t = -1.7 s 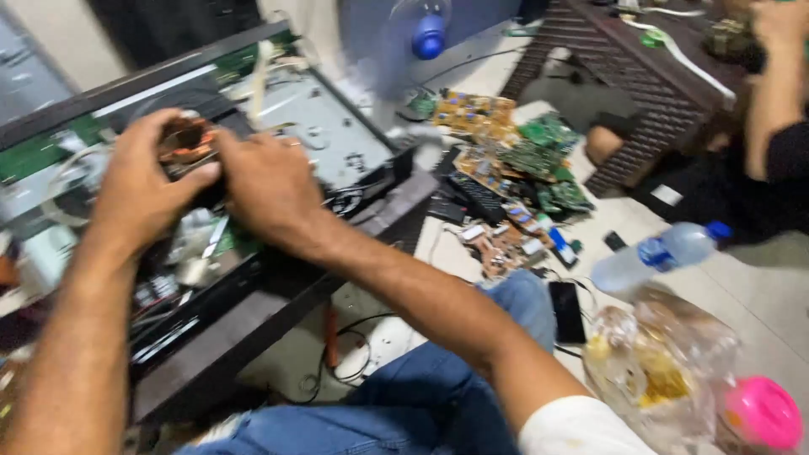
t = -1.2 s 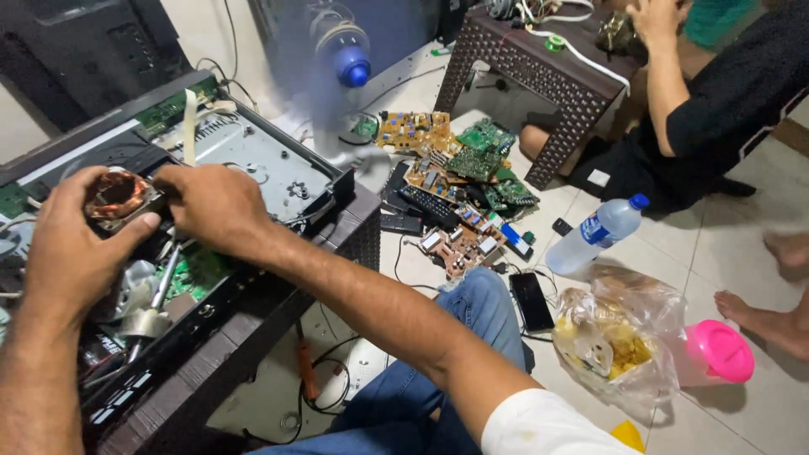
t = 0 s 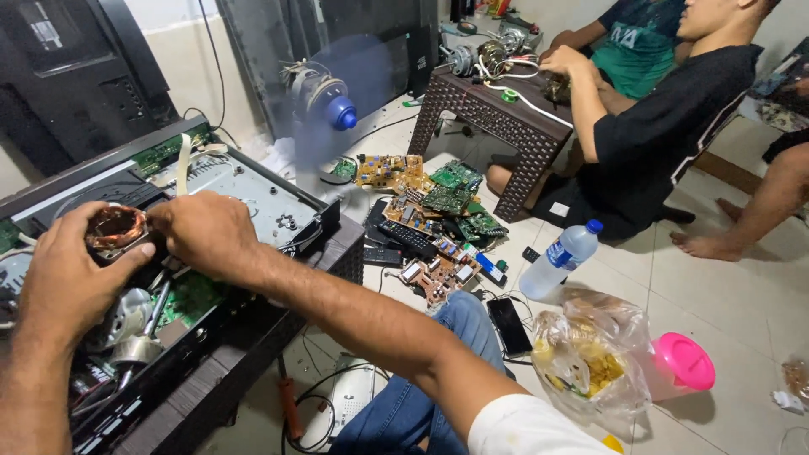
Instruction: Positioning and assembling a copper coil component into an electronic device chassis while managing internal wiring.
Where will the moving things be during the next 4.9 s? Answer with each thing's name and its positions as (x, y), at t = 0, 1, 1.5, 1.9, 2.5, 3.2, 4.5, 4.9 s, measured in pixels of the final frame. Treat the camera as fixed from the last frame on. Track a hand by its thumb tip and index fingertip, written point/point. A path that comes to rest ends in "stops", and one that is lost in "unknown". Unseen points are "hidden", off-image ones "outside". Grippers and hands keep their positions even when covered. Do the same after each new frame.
left hand: (144, 255)/(101, 212) (166, 251)/(116, 201) (158, 249)/(107, 206) (151, 250)/(108, 204) (152, 246)/(108, 201) (153, 248)/(109, 202) (146, 254)/(105, 206) (136, 256)/(98, 208)
right hand: (170, 224)/(152, 222) (194, 261)/(162, 224) (187, 265)/(147, 225) (185, 254)/(152, 212) (200, 273)/(159, 217) (201, 256)/(162, 218) (196, 257)/(156, 224) (177, 253)/(140, 220)

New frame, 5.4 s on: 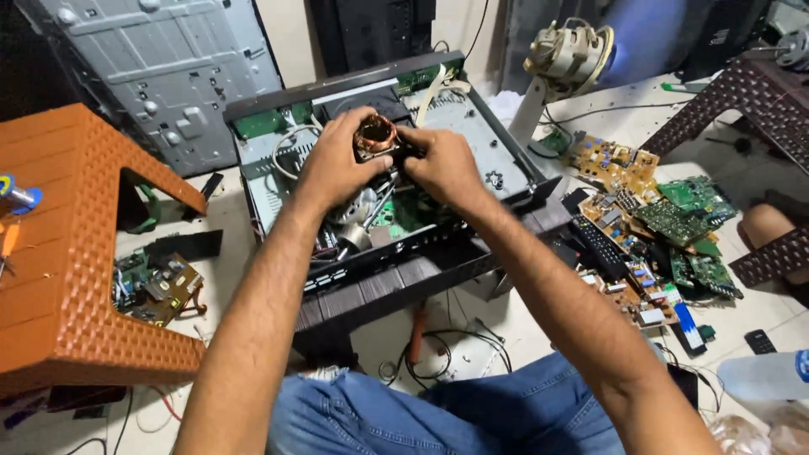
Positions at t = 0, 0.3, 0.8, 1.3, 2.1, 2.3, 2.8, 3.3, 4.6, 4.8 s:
copper coil motor stator: (375, 136) (379, 136) (382, 135) (386, 142) (388, 154) (388, 154) (382, 140) (376, 131) (375, 139) (374, 132)
small gray piece of sandpaper: (404, 143) (411, 142) (431, 126) (431, 125) (418, 128) (411, 121) (412, 127) (404, 117) (396, 119) (386, 120)
left hand: (391, 169)/(374, 115) (391, 168)/(378, 110) (400, 156)/(384, 108) (385, 152)/(388, 106) (388, 160)/(380, 135) (399, 151)/(376, 133) (393, 146)/(365, 130) (393, 138)/(364, 130) (390, 141)/(367, 132) (378, 123)/(372, 132)
right hand: (408, 165)/(395, 134) (410, 150)/(404, 130) (432, 124)/(428, 108) (434, 120)/(437, 102) (408, 138)/(410, 130) (414, 129)/(414, 124) (415, 137)/(413, 127) (413, 152)/(393, 113) (412, 180)/(387, 121) (402, 183)/(374, 127)

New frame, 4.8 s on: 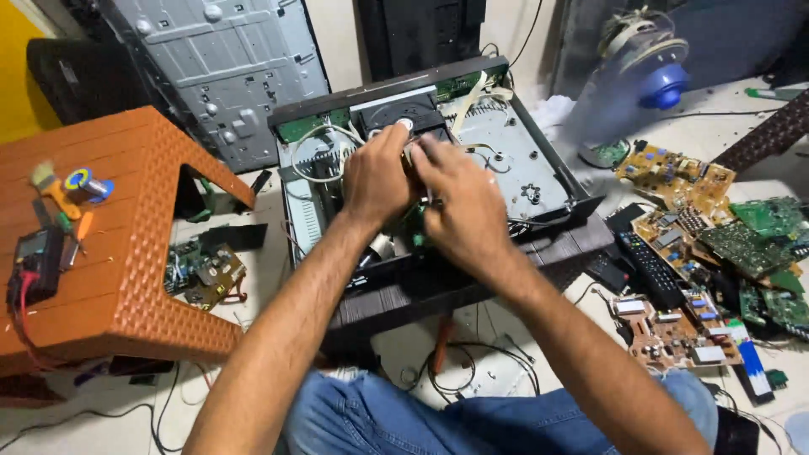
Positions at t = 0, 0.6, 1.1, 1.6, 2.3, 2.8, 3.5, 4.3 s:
copper coil motor stator: (411, 154) (416, 169) (410, 164) (408, 164) (412, 169) (410, 167) (413, 173) (405, 164)
small gray piece of sandpaper: (423, 143) (431, 152) (434, 147) (430, 147) (430, 154) (426, 154) (432, 157) hidden
left hand: (415, 145)/(409, 153) (429, 173)/(404, 161) (431, 168)/(404, 157) (425, 160)/(405, 161) (428, 174)/(404, 162) (422, 165)/(407, 162) (428, 178)/(401, 165) (423, 167)/(401, 156)
right hand: (436, 206)/(411, 149) (442, 208)/(430, 147) (440, 207)/(422, 156) (439, 207)/(412, 160) (440, 201)/(423, 159) (435, 198)/(412, 156) (441, 198)/(425, 159) (425, 209)/(405, 159)

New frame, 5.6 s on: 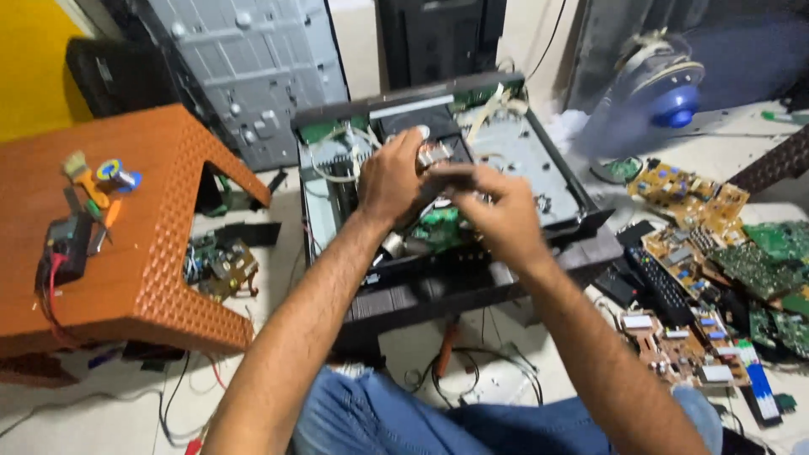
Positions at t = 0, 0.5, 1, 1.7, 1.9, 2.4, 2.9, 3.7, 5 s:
small gray piece of sandpaper: (445, 177) (459, 152) (435, 155) (436, 156) (427, 163) (430, 170) (428, 174) (437, 153) (437, 155)
left hand: (458, 166)/(422, 151) (442, 169)/(418, 153) (423, 158)/(418, 145) (436, 158)/(419, 150) (435, 143)/(418, 147) (434, 158)/(421, 149) (427, 156)/(426, 148) (438, 160)/(421, 157) (436, 177)/(420, 156)
right hand: (440, 196)/(437, 181) (466, 161)/(458, 146) (458, 186)/(438, 135) (456, 186)/(439, 139) (457, 188)/(434, 142) (456, 197)/(438, 148) (453, 187)/(435, 153) (456, 185)/(442, 138) (453, 199)/(437, 150)

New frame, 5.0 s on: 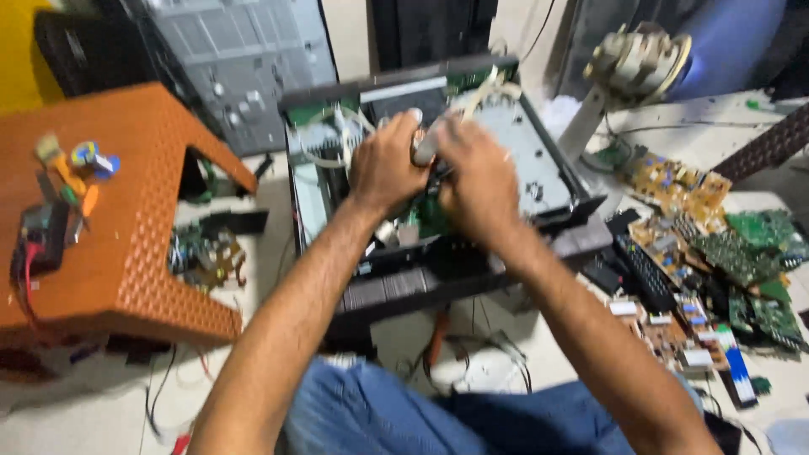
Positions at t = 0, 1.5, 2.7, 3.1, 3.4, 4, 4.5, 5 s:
copper coil motor stator: (421, 148) (402, 170) (424, 143) (419, 138) (423, 147) (421, 136) stops
small gray piece of sandpaper: (434, 136) hidden (470, 120) (435, 131) (444, 133) (438, 134) stops
left hand: (432, 159)/(416, 137) (423, 146)/(413, 138) (434, 146)/(413, 134) (439, 147)/(414, 131) (436, 153)/(411, 137) (441, 144)/(416, 132) (445, 147)/(421, 137) (441, 153)/(417, 137)
right hand: (450, 181)/(434, 131) (418, 192)/(404, 151) (465, 130)/(464, 126) (441, 145)/(435, 135) (444, 144)/(453, 163) (433, 154)/(438, 169) (436, 157)/(440, 175) (433, 164)/(434, 174)

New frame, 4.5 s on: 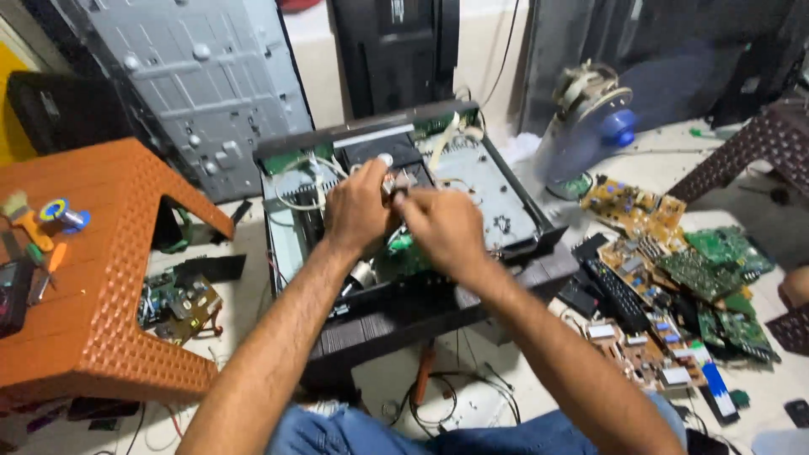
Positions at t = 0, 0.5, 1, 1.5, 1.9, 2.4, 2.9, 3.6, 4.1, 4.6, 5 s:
left hand: (411, 192)/(388, 183) (408, 197)/(385, 182) (408, 199)/(387, 178) (396, 197)/(382, 175) (406, 207)/(383, 188) (402, 193)/(382, 184) (402, 197)/(383, 184) (397, 200)/(384, 183) (399, 182)/(382, 179) (402, 198)/(383, 181) (401, 189)/(384, 179)
right hand: (402, 202)/(408, 218) (399, 209)/(401, 217) (395, 209)/(404, 221) (392, 210)/(399, 226) (406, 193)/(412, 212) (403, 189)/(405, 205) (403, 192)/(411, 207) (406, 189)/(409, 202) (410, 189)/(413, 207) (411, 185)/(414, 205) (398, 198)/(402, 213)

